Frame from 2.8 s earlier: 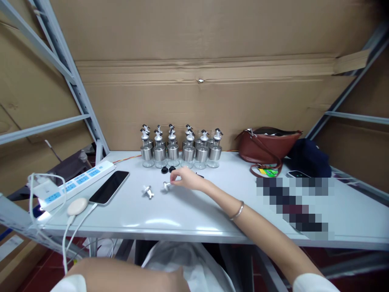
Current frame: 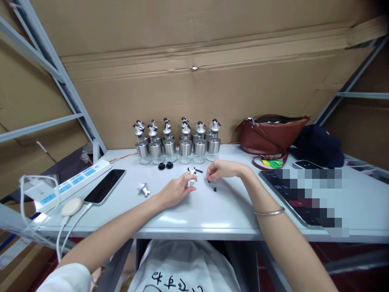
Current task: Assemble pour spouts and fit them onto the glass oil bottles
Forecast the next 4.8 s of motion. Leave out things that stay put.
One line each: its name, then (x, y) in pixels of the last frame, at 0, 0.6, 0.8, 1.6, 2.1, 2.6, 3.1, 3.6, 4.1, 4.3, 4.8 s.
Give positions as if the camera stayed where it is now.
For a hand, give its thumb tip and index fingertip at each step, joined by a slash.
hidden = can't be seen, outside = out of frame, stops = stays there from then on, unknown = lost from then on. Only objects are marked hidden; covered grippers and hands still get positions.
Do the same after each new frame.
silver pour spout body: (191, 181) (191, 179) (193, 180) (192, 184) (192, 183) (193, 183) (190, 180) (189, 177) (193, 166) stops
black rubber stopper: (162, 166) (162, 166) (162, 166) (162, 166) (162, 166) (162, 166) (162, 166) (162, 166) (163, 165) (163, 166) (168, 160)
small black spout cap: (208, 179) (196, 170) (196, 170) (196, 174) (194, 175) (194, 177) (192, 171) hidden hidden hidden hidden
left hand: (193, 186)/(196, 180) (192, 186)/(195, 179) (192, 187)/(196, 181) (193, 195)/(195, 185) (193, 196)/(195, 186) (194, 197)/(195, 187) (189, 191)/(192, 180) (186, 179)/(183, 166) (165, 169)/(163, 164) (166, 169)/(163, 164) (170, 164)/(167, 161)
right hand: (210, 182)/(209, 182) (197, 169)/(196, 169) (196, 169)/(197, 171) (196, 172)/(197, 173) (194, 174)/(185, 179) (193, 174)/(188, 179) (193, 171)/(181, 172) (189, 172)/(190, 172) (194, 161)/(196, 161) (193, 161)/(194, 161) (193, 161)/(193, 161)

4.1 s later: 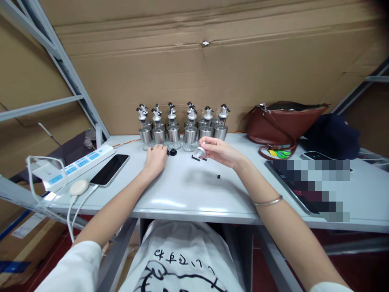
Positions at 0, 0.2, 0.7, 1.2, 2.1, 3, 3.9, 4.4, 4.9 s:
silver pour spout body: (199, 152) (200, 153) (197, 151) (195, 149) (194, 159) (196, 170) (189, 159) (190, 159) (193, 162)
black rubber stopper: (167, 152) (167, 152) (172, 146) (186, 155) (187, 160) (191, 172) (187, 159) (190, 157) (191, 164)
left hand: (169, 155)/(166, 151) (170, 155)/(167, 150) (174, 150)/(171, 147) (188, 159)/(183, 155) (188, 167)/(188, 160) (192, 179)/(193, 177) (191, 164)/(189, 159) (187, 162)/(187, 153) (189, 166)/(188, 154)
right hand: (200, 146)/(202, 147) (200, 147)/(200, 148) (199, 147)/(198, 147) (198, 145)/(198, 145) (194, 161)/(197, 157) (196, 175)/(199, 167) (193, 162)/(186, 156) (192, 164)/(184, 157) (197, 171)/(188, 165)

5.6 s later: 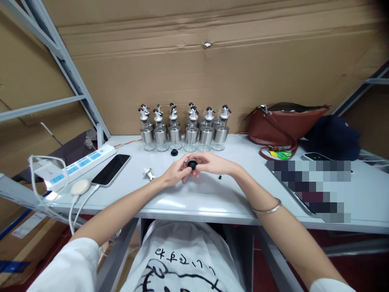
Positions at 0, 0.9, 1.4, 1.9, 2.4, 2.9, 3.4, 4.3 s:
black rubber stopper: (192, 165) (188, 165) (189, 165) (189, 156) (187, 157) (188, 165) (187, 163) (186, 163)
left hand: (194, 169)/(196, 159) (191, 172)/(191, 165) (192, 170)/(192, 165) (187, 160)/(188, 152) (192, 161)/(191, 156) (193, 167)/(194, 163) (193, 165)/(194, 162) (194, 165)/(189, 153)
right hand: (196, 170)/(185, 167) (193, 171)/(183, 168) (194, 171)/(184, 169) (191, 162)/(184, 154) (200, 157)/(198, 152) (204, 156)/(204, 153) (199, 159)/(195, 154) (197, 156)/(196, 157)

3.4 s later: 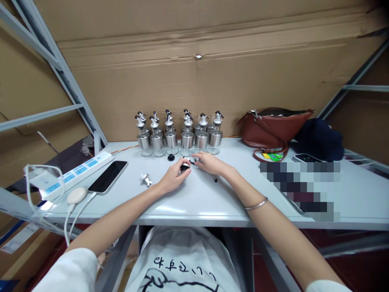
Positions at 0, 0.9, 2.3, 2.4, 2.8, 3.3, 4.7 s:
black spout lever: (193, 162) (194, 160) (185, 151) stops
left hand: (189, 170)/(190, 167) (190, 170)/(185, 157) (187, 165)/(182, 148) (187, 166)/(182, 148) (187, 165)/(183, 149) (185, 167)/(183, 151) (185, 158)/(179, 158)
right hand: (195, 164)/(191, 159) (193, 160)/(192, 162) (190, 155)/(187, 157) (190, 154)/(188, 156) (190, 157)/(189, 160) (186, 160)/(187, 160) (188, 152)/(189, 156)

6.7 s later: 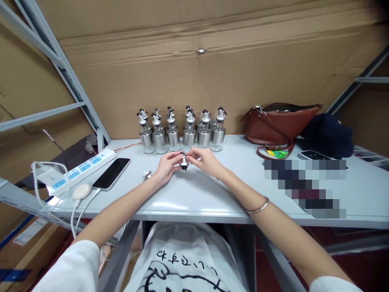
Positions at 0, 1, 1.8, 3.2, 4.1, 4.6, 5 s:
silver pour spout body: (184, 161) (181, 161) (182, 160) (182, 160) (193, 160) (191, 158) (191, 162)
black rubber stopper: (184, 168) (181, 165) (182, 166) (182, 165) (197, 162) (196, 160) hidden
right hand: (187, 157)/(185, 159) (184, 160)/(186, 159) (187, 156)/(182, 154) (178, 171)/(181, 157) (191, 165)/(188, 158) (184, 163)/(183, 156) (182, 169)/(183, 149)

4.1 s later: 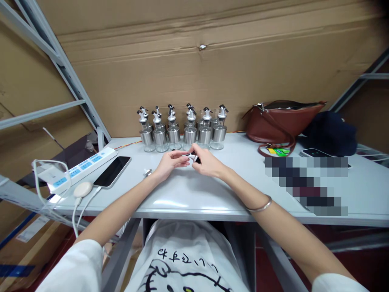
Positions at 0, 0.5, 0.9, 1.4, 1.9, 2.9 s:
left hand: (186, 155)/(187, 154) (184, 155)/(186, 158) (186, 157)/(188, 160) (187, 160)/(189, 162) stops
right hand: (192, 163)/(189, 156) (185, 161)/(184, 154) (183, 167)/(184, 147) (185, 168)/(183, 143) (185, 166)/(188, 158) (191, 151)/(192, 158)

